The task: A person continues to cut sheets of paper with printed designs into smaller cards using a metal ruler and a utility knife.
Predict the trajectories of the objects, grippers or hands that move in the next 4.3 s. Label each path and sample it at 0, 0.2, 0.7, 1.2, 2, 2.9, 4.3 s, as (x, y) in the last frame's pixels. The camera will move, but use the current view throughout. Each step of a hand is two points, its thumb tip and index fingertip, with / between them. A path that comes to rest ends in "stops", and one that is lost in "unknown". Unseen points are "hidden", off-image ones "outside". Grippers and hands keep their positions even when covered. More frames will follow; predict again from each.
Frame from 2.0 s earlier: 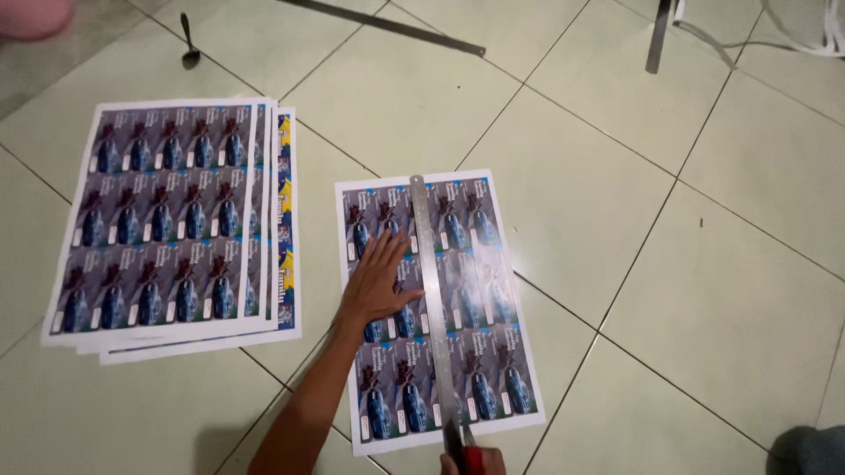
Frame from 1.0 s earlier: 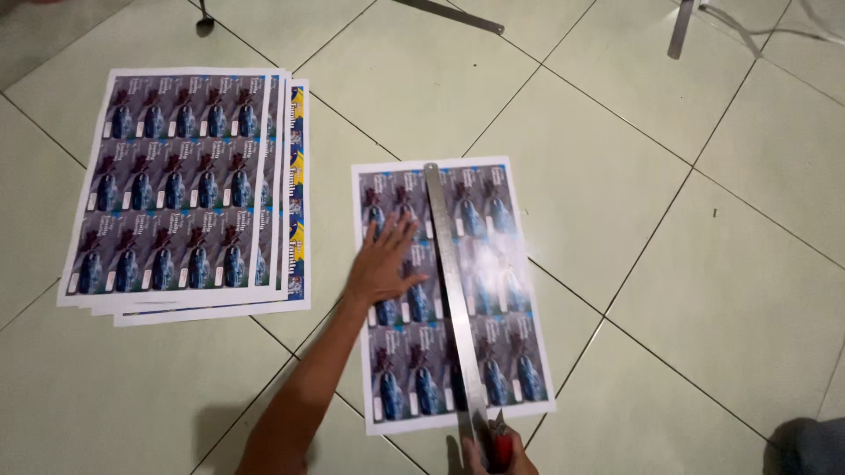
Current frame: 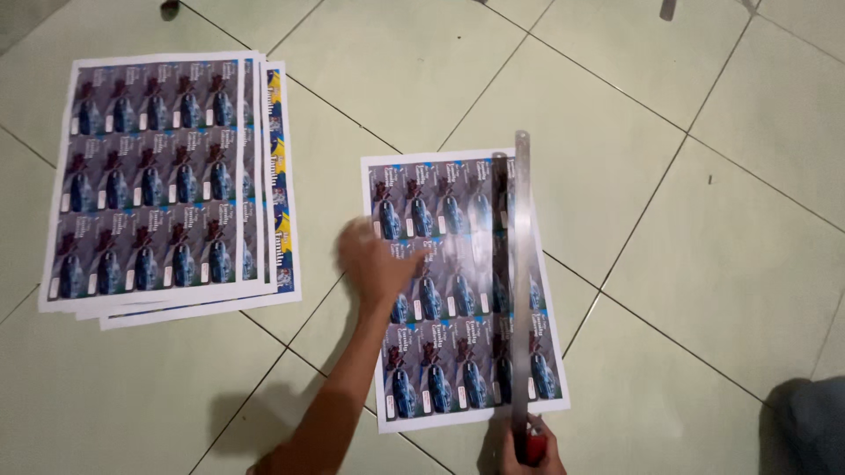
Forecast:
long steel ruler: (522, 284) (519, 286) (540, 290) (529, 292) (440, 284) (438, 292) (440, 298)
red utility knife: (535, 441) (532, 433) (544, 436) (539, 437) (475, 425) (476, 446) (477, 449)
left hand: (434, 266)/(390, 235) (427, 275)/(364, 252) (394, 257)/(384, 242) (391, 268)/(367, 243) (419, 254)/(412, 218) (434, 255)/(422, 211) (433, 256)/(423, 211)
right hand: (503, 432)/(533, 426) (504, 427)/(530, 426) (518, 424)/(541, 430) (509, 427)/(533, 429) (457, 426)/(477, 411) (453, 450)/(476, 427) (455, 449)/(475, 437)

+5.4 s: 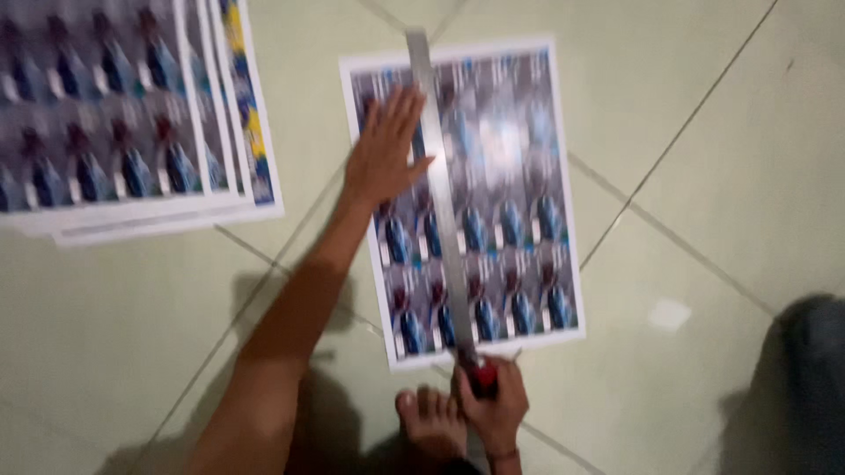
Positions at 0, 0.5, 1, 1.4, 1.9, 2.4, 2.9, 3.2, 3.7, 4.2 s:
long steel ruler: (445, 211) (441, 219) (442, 222) stops
red utility knife: (483, 377) (477, 395) stops
right hand: (462, 382)/(483, 378) (459, 398)/(478, 383) (456, 397)/(475, 386) (454, 397)/(475, 388) (455, 399)/(476, 387) (454, 399)/(475, 386) (455, 399)/(476, 387) (455, 399)/(476, 388) (423, 416)/(433, 405) (439, 408)/(453, 398)

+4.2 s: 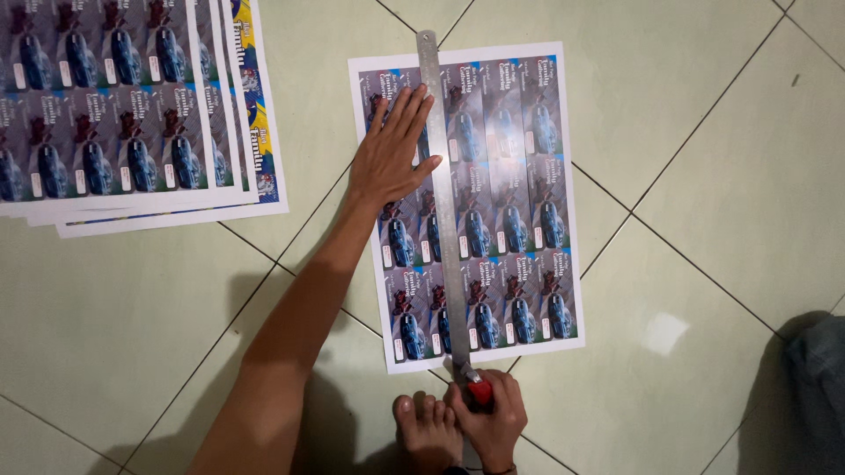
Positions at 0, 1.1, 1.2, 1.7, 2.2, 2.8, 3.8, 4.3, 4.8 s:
red utility knife: (479, 389) (478, 389) (477, 389) (513, 369) (504, 348) (492, 329) (493, 326) (493, 326) (482, 264)
right hand: (441, 400)/(455, 391) (454, 391)/(476, 381) (454, 391)/(476, 381) (473, 378)/(500, 387) (469, 369)/(500, 366) (467, 350)/(491, 342) (465, 342)/(491, 337) (465, 343)/(491, 339) (458, 283)/(477, 272)

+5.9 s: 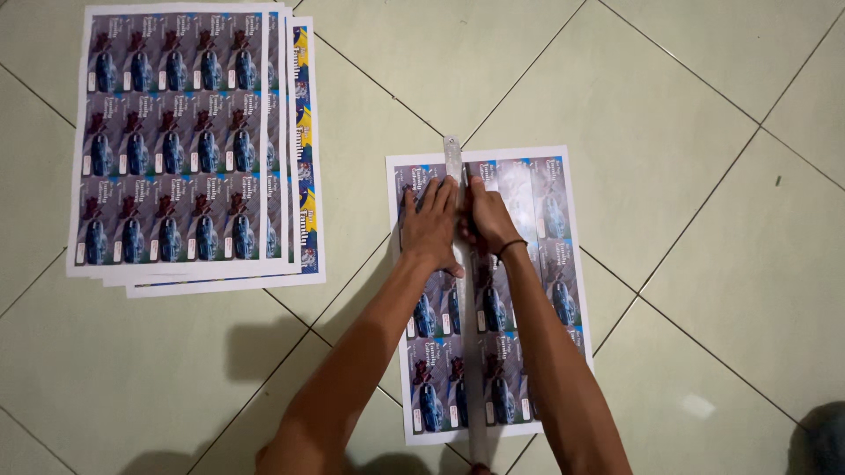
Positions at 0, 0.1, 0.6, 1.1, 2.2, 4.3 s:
red utility knife: (470, 191) (469, 189) (466, 187) (466, 203) (480, 361) hidden
right hand: (473, 185)/(461, 217) (472, 182)/(460, 214) (467, 180)/(456, 213) (459, 191)/(463, 228) (478, 353)/(475, 395) unknown

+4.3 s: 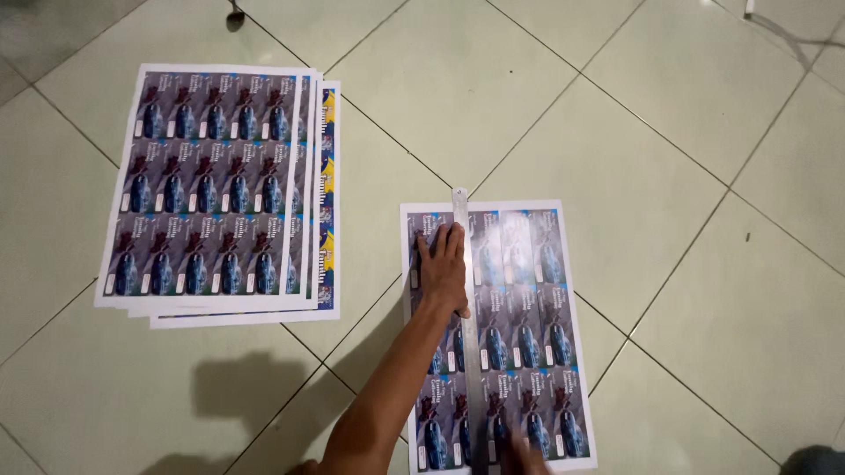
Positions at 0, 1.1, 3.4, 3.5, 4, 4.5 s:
red utility knife: hidden (472, 235) outside outside (489, 413) (490, 404)
left hand: (467, 325)/(463, 242) (460, 286)/(462, 249) (464, 323)/(462, 240) stops

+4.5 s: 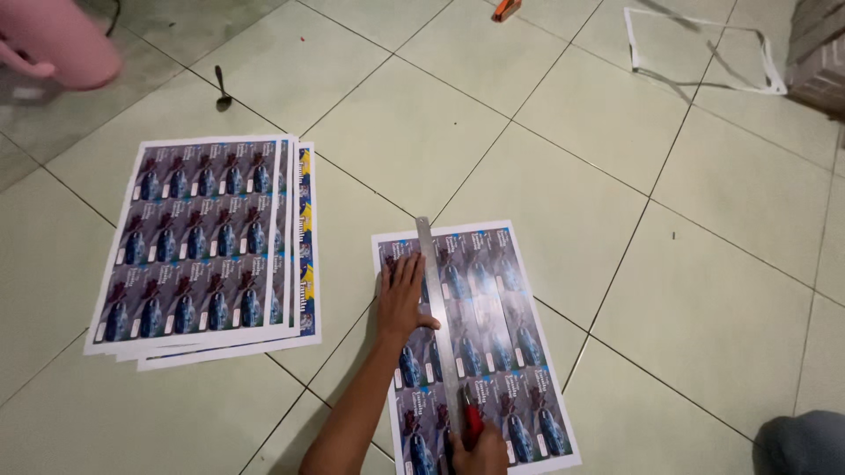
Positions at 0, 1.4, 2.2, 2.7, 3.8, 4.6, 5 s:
printed sheet of car cards: (469, 343) (463, 343) (458, 341) (462, 341) (489, 344) (498, 338) (498, 338)
long steel ruler: (445, 347) (511, 320) (532, 332) (469, 328) hidden (450, 337) (445, 335)
red utility knife: (473, 418) (538, 422) (543, 450) (500, 430) hidden (480, 438) (470, 436)
left hand: (441, 336)/(422, 264) (447, 262)/(431, 241) (453, 303)/(453, 259) (483, 347)/(480, 335) (443, 363)/(437, 305) (435, 324)/(428, 278) (440, 298)/(428, 257)
right hand: (452, 442)/(481, 436) (508, 421)/(534, 424) (516, 445)/(539, 438) (479, 437)/(494, 420) unknown

